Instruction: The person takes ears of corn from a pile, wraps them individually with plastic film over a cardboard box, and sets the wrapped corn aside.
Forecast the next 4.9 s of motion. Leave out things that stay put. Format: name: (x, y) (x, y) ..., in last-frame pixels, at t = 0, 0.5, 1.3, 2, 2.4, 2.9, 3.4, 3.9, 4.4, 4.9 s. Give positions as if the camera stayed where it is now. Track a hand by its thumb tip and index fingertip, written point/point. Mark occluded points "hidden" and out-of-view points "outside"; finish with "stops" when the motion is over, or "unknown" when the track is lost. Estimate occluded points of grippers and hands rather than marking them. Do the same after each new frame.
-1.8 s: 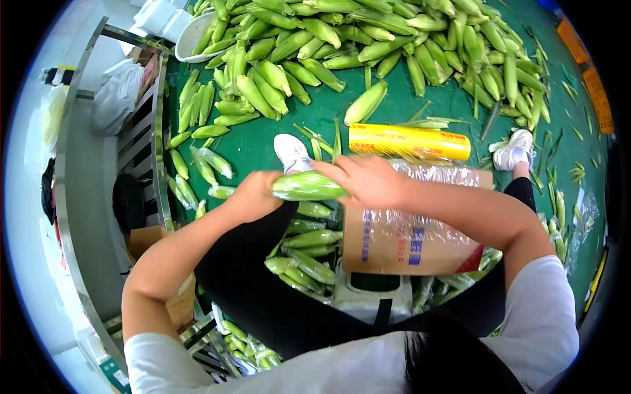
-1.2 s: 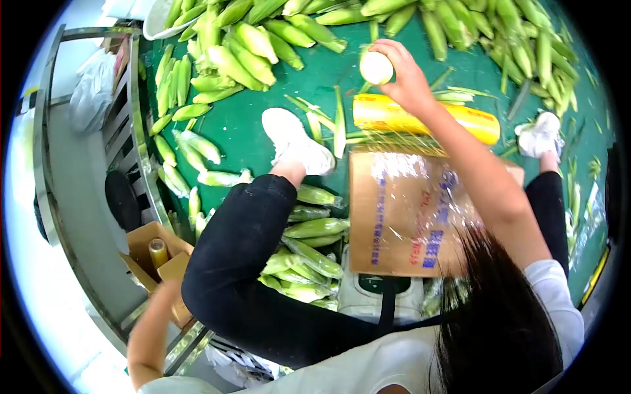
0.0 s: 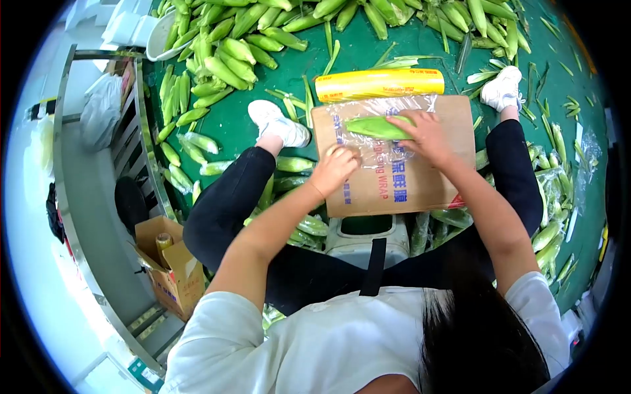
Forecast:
cardboard box: (394, 158) (394, 158) (394, 158) (394, 158) (396, 153) (397, 150) (389, 115) (384, 84) stops
gray plastic stool: (367, 239) (367, 239) (367, 239) (367, 239) (367, 239) (367, 239) (367, 239) (367, 239) (367, 239) (372, 218)
green ear of corn: (380, 128) (379, 151) (390, 264) (421, 302) (276, 162) (235, 319) (247, 308) (227, 310) (254, 328) hidden
left hand: (353, 167)/(355, 164) (385, 126)/(393, 116) (408, 134)/(423, 119) (378, 259)/(392, 253) (255, 206)/(256, 188) (232, 315)/(225, 317) (255, 323)/(252, 326) (248, 312)/(245, 319) (262, 318)/(264, 318) (339, 188)/(342, 175)
right hand: (403, 144)/(388, 118) (397, 129)/(404, 115) (384, 284)/(373, 266) (392, 297)/(387, 283) (399, 213)/(393, 209) (400, 203)/(394, 195) (394, 162)/(389, 157) (397, 126)/(390, 121) (355, 190)/(355, 184) (335, 238)/(349, 239)

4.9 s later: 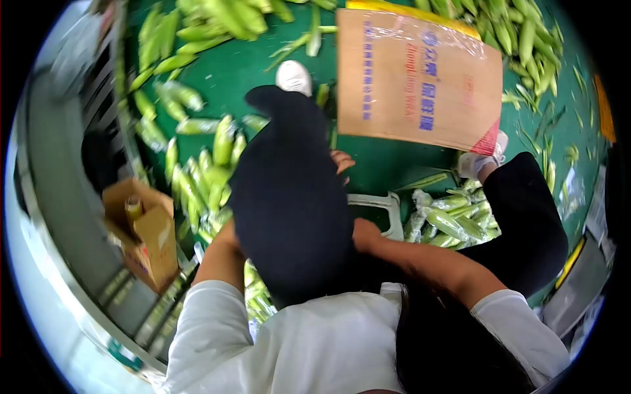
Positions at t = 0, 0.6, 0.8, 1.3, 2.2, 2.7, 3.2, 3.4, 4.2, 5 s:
gray plastic stool: (373, 215) (399, 172) (399, 175) (407, 179) stops
green ear of corn: (526, 40) (526, 40) (526, 40) (526, 40) (526, 40) (526, 40) (492, 8) (420, 45) (435, 65) (416, 84)
left hand: (345, 179)/(348, 163) (317, 180)/(316, 177) (314, 173)/(312, 172) unknown
right hand: (336, 235)/(347, 234) (404, 153)/(406, 162) (401, 156)/(405, 165) (404, 138)/(404, 135) (501, 73)/(502, 71) (496, 117)/(496, 115) (496, 12)/(494, 16) (466, 68)/(467, 40) (499, 80)/(499, 80) (447, 94)/(443, 70)

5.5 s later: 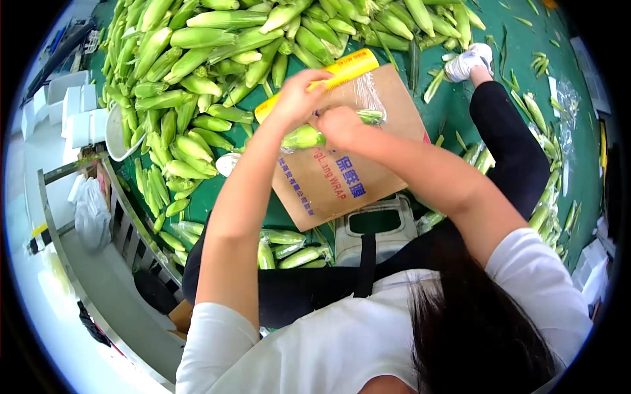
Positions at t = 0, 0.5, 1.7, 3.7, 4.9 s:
green ear of corn: (325, 131) (379, 271) hidden hidden hidden
green ear of corn: (419, 14) (419, 14) (419, 14) (325, 148) (447, 254)
left hand: (324, 87)/(328, 76) (370, 145)/(373, 123) (403, 218)/(422, 203) (311, 123)/(309, 111) (385, 219)/(399, 206)
right hand: (328, 149)/(315, 123) (384, 291)/(371, 266) (482, 50)/(485, 35) (322, 119)/(325, 101) (448, 243)/(417, 241)

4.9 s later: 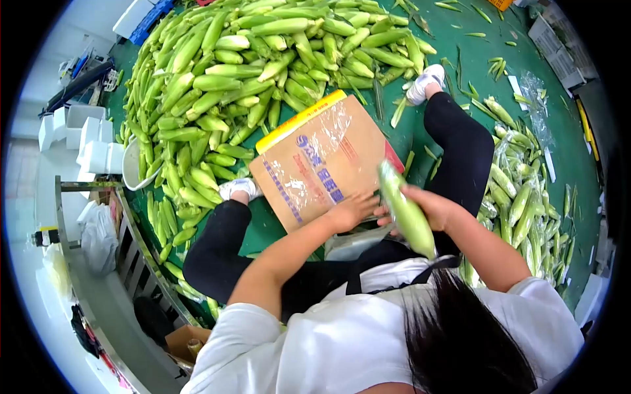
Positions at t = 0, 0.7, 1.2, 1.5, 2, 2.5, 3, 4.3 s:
green ear of corn: (406, 209) (468, 265) (506, 224) hidden hidden hidden hidden hidden
green ear of corn: hidden hidden hidden (305, 33) (295, 130) (320, 135) (299, 149) (321, 138)
left hand: (362, 215)/(373, 203) (430, 241)/(448, 226) (334, 140)/(324, 124) (356, 149)/(350, 126) (343, 156)/(347, 139) (309, 157)/(304, 135) (297, 187)/(295, 174) (313, 156)/(302, 143)
right hand: (399, 192)/(380, 206) (454, 273)/(440, 243) (501, 228)/(513, 216) (310, 37)/(307, 22) (316, 119)/(295, 108) (356, 118)/(357, 123) (318, 151)/(301, 134) (319, 150)/(306, 135)

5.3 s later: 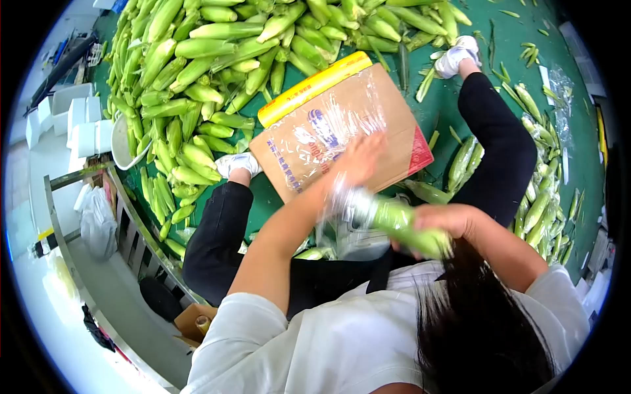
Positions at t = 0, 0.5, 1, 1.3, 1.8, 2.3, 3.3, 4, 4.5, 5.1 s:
green ear of corn: (409, 227) (411, 225) (532, 208) (556, 181) hidden hidden hidden hidden hidden hidden
green ear of corn: hidden hidden hidden hidden (349, 1) (327, 78) (312, 120) (319, 135) (339, 171) (423, 217)
left hand: (374, 164)/(379, 145) (357, 222)/(362, 208) (385, 126)/(381, 101) (383, 191)/(386, 166) (350, 135)/(353, 121) (339, 111)/(324, 99) (306, 151)/(302, 147) (289, 92)/(283, 89) (353, 116)/(357, 102) (378, 232)/(392, 211)
right hand: (411, 229)/(393, 236) (418, 243)/(399, 227) (515, 237)/(526, 231) (541, 193)/(562, 182) (343, 16)/(358, 15) (379, 122)/(389, 126) (339, 130)/(323, 106) (314, 117)/(310, 99) (344, 190)/(337, 181) (412, 213)/(398, 217)

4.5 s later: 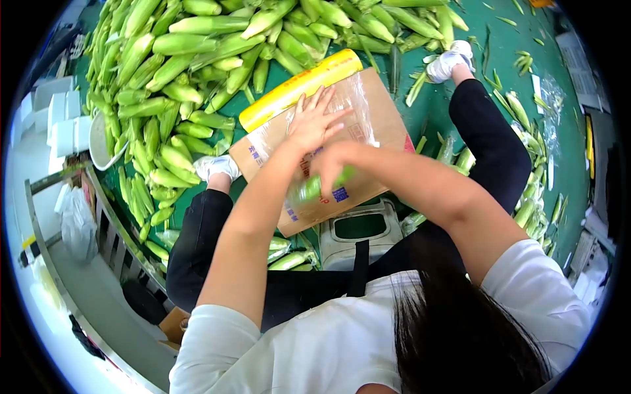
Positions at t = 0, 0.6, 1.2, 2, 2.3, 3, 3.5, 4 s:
green ear of corn: (325, 182) (413, 238) (520, 218) hidden hidden hidden hidden hidden
green ear of corn: hidden hidden hidden (362, 17) (347, 104) (295, 138) (320, 175) (305, 123)
left hand: (342, 123)/(347, 108) (366, 249)/(381, 229) (366, 151)/(359, 118) (349, 152)/(355, 132) (318, 121)/(316, 87) (301, 175)/(290, 160) (293, 181)/(294, 176) (280, 91)/(281, 79)
right hand: (330, 204)/(323, 192) (404, 235)/(387, 236) (510, 235)/(529, 223) (366, 18)/(373, 12) (394, 97)/(391, 85) (318, 142)/(299, 120) (346, 173)/(327, 160) (303, 138)/(288, 116)

